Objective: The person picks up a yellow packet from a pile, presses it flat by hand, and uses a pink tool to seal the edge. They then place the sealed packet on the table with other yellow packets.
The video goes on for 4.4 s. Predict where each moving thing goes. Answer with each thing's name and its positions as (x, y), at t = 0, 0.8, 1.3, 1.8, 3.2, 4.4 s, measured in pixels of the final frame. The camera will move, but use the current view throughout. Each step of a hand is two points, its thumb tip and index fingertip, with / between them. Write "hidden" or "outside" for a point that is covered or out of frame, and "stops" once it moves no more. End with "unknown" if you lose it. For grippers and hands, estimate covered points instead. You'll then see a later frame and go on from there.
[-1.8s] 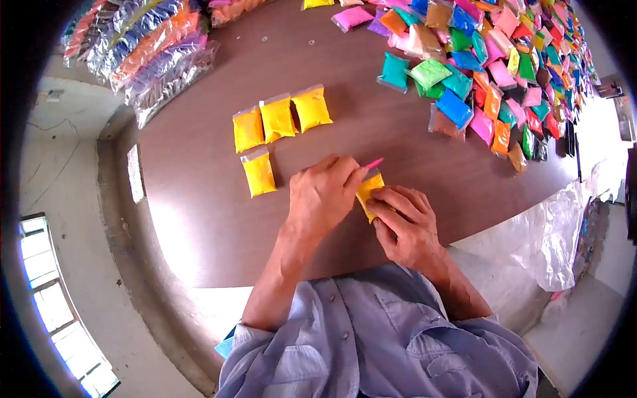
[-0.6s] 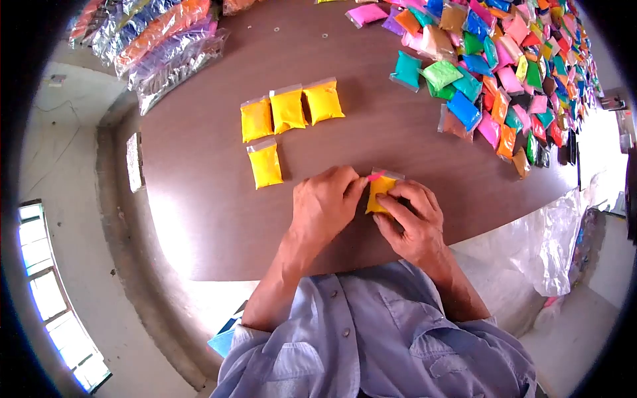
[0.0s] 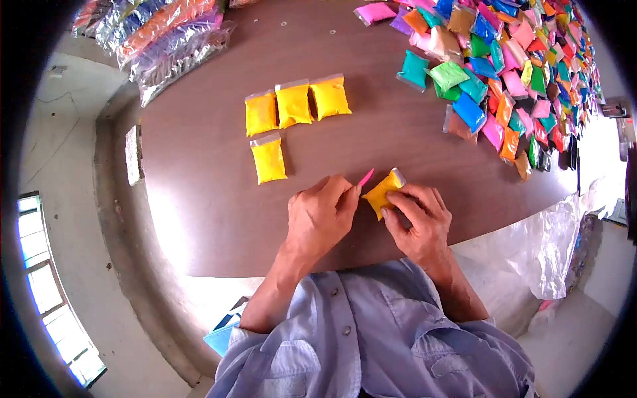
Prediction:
pink plastic knife tool: (363, 181) (364, 187) (362, 193) (351, 183) (369, 182) (350, 174)
left hand: (354, 191)/(345, 195) (352, 194)/(344, 198) (355, 201)/(348, 203) (345, 194)/(338, 197) (365, 188)/(356, 192) (342, 185)/(333, 187)

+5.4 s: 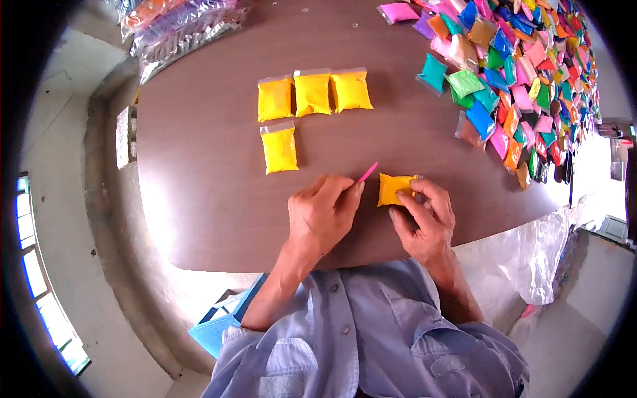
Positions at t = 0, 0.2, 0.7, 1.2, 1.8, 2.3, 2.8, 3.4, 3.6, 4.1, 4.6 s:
pink plastic knife tool: (365, 175) (389, 193) (388, 193) (387, 195) (389, 197) (389, 197) (385, 196) (380, 196) (370, 186) (360, 179) (383, 196)
left hand: (356, 186)/(349, 187) (378, 201)/(372, 203) (379, 201)/(374, 204) (375, 205)/(369, 207) (379, 205)/(373, 207) (378, 209)/(373, 209) (376, 206)/(369, 208) (366, 204)/(360, 208) (361, 197)/(355, 201) (353, 191)/(346, 196) (369, 205)/(363, 209)
right hand: (395, 213)/(400, 197) (399, 205)/(404, 192) (399, 205)/(405, 193) (398, 204)/(404, 192) (399, 204)/(405, 192) (399, 205)/(406, 184) (402, 200)/(407, 183) (398, 197)/(406, 182) stops

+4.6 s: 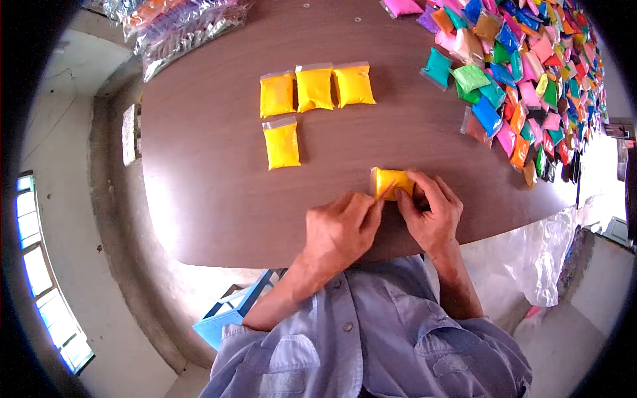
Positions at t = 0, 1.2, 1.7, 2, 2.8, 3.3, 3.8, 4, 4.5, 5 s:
pink plastic knife tool: (386, 193) (359, 181) (390, 194) (366, 183) (212, 142) (196, 129) (199, 129) stops
yellow packet: (393, 184) (396, 185) (392, 185) (387, 181) (349, 168) (282, 144) stops
left hand: (372, 202)/(366, 206) (354, 191)/(349, 193) (379, 205)/(373, 208) (358, 195)/(353, 200) (208, 154)/(209, 164) (192, 137)/(198, 146) (194, 137)/(199, 146) (193, 135)/(199, 147) (194, 138)/(198, 149) (199, 136)/(200, 146)
right hand: (401, 193)/(411, 176) (504, 197)/(473, 192) (410, 210)/(417, 189) (398, 202)/(406, 186) (359, 194)/(368, 175) (277, 174)/(287, 152) (275, 173)/(277, 157) (277, 174)/(279, 155) (378, 143)/(387, 131) (530, 55)/(531, 47)

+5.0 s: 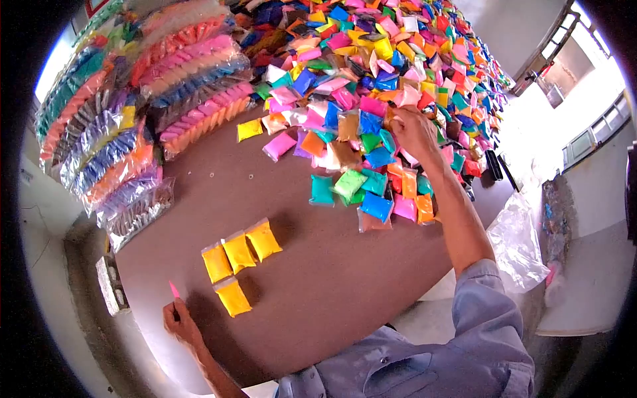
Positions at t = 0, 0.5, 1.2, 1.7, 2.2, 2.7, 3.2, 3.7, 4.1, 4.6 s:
pink plastic knife tool: (175, 294) (176, 294) (179, 295) (191, 304) stops
yellow packet: (389, 115) (397, 118) (338, 256) (292, 308) (286, 314) (293, 312) (295, 315) (293, 316) (290, 317) (286, 312)
left hand: (175, 300)/(179, 306) (175, 299)/(177, 306) (181, 302)/(181, 305) (254, 333)/(244, 328) (285, 319)/(281, 322) (294, 316)/(288, 316) (293, 318)/(289, 317) (289, 318)/(287, 318) (287, 317)/(282, 326) (290, 315)/(286, 311)
right hand: (396, 121)/(395, 110) (397, 122)/(403, 108) (349, 259)/(351, 249) (302, 311)/(296, 301) (298, 321)/(292, 309) (306, 318)/(300, 310) (304, 322)/(301, 312) (306, 316)/(301, 308) (303, 315)/(299, 306) (303, 316)/(297, 302)

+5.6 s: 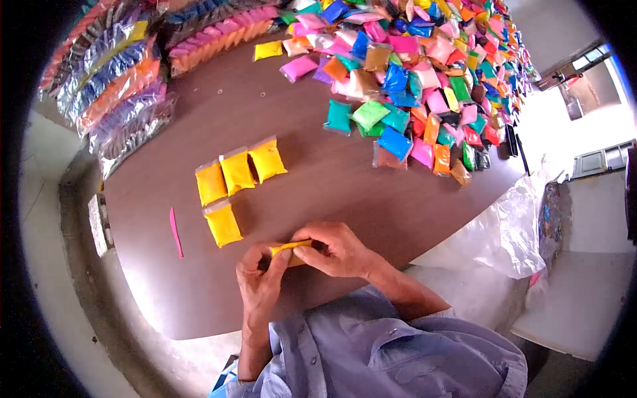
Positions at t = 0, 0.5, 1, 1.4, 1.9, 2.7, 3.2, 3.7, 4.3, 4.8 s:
yellow packet: (291, 249) (293, 249) (288, 245) (287, 241) (286, 241) (295, 250) (300, 253) (299, 249) (293, 236) (293, 229)
left hand: (285, 252)/(282, 251) (281, 248)/(280, 253) (290, 254)/(281, 246) (295, 253)/(281, 247) (286, 251)/(279, 245) (293, 256)/(288, 251) (293, 253)/(288, 250) (290, 253)/(285, 247) (298, 251)/(292, 250) (301, 247)/(291, 241)
right hand: (298, 250)/(297, 241) (299, 247)/(297, 238) (299, 245)/(297, 236) (301, 244)/(301, 235) (301, 245)/(299, 235) (299, 245)/(299, 239) (301, 242)/(300, 236) (300, 240)/(298, 234) (303, 242)/(302, 233) (305, 238)/(306, 231)

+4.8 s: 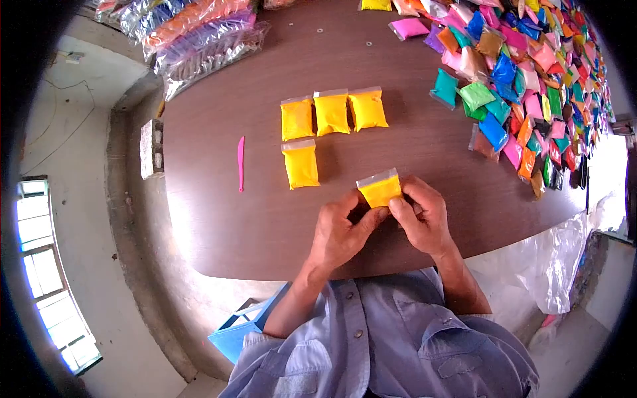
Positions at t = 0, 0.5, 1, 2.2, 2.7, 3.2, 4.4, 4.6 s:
yellow packet: (380, 189) (378, 189) (375, 190) (384, 206) (387, 211) (373, 203) (368, 183) (367, 184)
left hand: (384, 210)/(373, 201) (383, 213)/(376, 199) (380, 209)/(374, 197) (377, 211)/(372, 204) (375, 211)/(371, 205) (361, 202)/(362, 198) (365, 213)/(354, 187) (367, 212)/(356, 189)
right hand: (393, 201)/(393, 194) (392, 201)/(392, 196) (390, 203)/(392, 199) (392, 207)/(389, 198) (390, 205)/(388, 202) (373, 195)/(369, 189) (380, 189)/(380, 178) (380, 189)/(379, 177)

